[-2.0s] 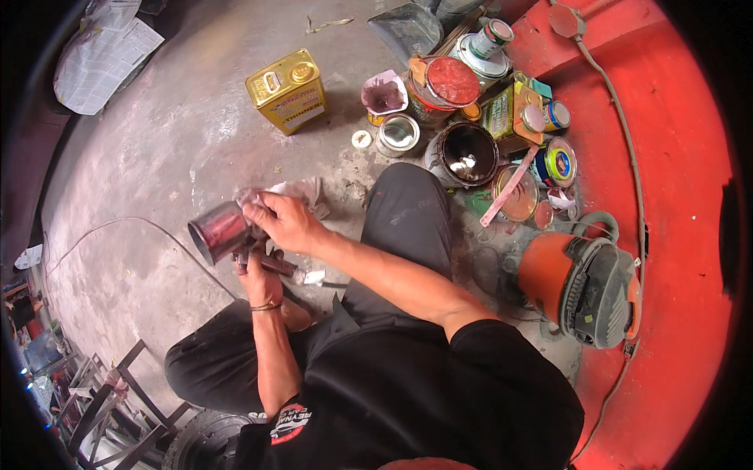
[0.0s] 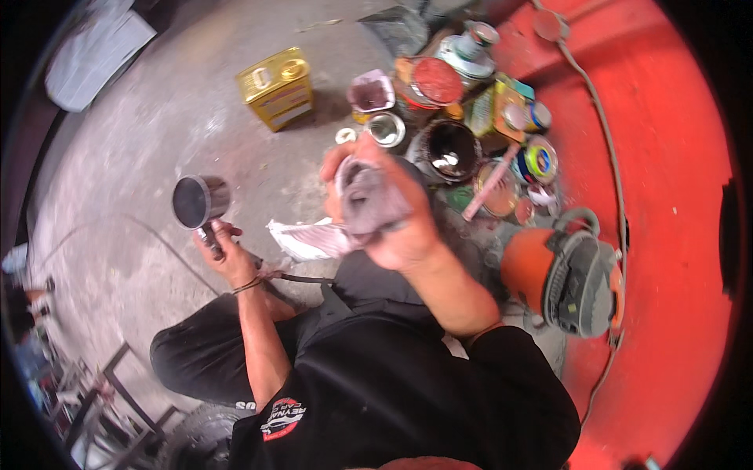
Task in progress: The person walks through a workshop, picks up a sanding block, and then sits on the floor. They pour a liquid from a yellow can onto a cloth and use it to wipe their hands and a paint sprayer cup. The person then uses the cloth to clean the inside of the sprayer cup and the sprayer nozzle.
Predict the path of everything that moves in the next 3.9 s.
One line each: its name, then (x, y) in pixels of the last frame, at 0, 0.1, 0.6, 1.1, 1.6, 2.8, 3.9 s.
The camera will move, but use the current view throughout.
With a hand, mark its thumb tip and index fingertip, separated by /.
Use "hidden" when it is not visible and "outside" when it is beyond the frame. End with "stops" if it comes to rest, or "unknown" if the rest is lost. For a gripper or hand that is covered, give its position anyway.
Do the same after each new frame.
paint spray gun with metal cup: (202, 211) (197, 201) (203, 193) (203, 198) (255, 173) (317, 123) (439, 265)
stained white cloth: (351, 214) (504, 218) (579, 189) (498, 189) stops
left hand: (216, 222)/(213, 219) (214, 217)/(205, 213) (217, 208)/(207, 203) (225, 216)/(201, 210) (271, 208)/(234, 187) (278, 109)/(254, 73) (292, 96)/(279, 52)
right hand: (377, 136)/(331, 172) (604, 146)/(523, 118) (640, 187)/(631, 179) (501, 199)/(512, 188) (302, 240)/(289, 194) (307, 167)/(300, 147) (418, 291)/(422, 279)

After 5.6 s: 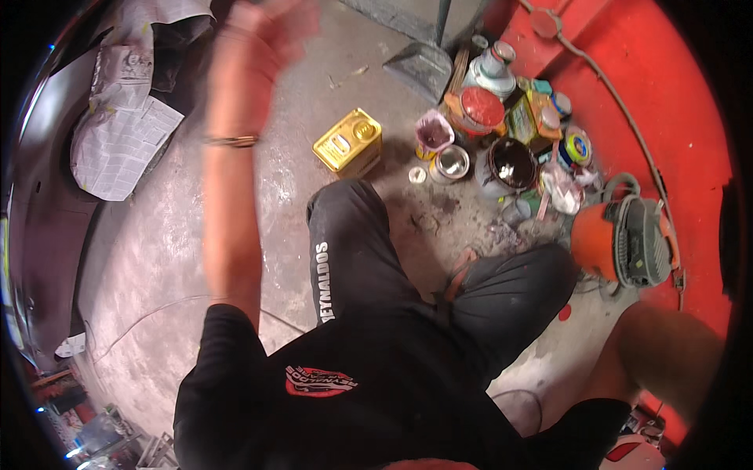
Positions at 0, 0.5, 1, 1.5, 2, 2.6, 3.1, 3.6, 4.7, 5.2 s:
yellow-green masking tape roll: (578, 147) (578, 147) (578, 147) (573, 142) (527, 75) (500, 85) (505, 84) stops

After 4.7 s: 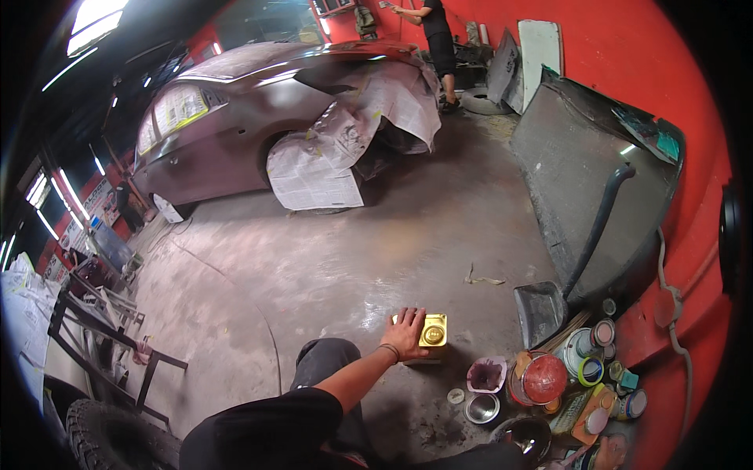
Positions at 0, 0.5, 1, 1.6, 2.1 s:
green paint can: (592, 458) (603, 467) (655, 439) (429, 449) (441, 444)
right hand: (605, 443)/(628, 447) (629, 445)/(647, 440) unknown

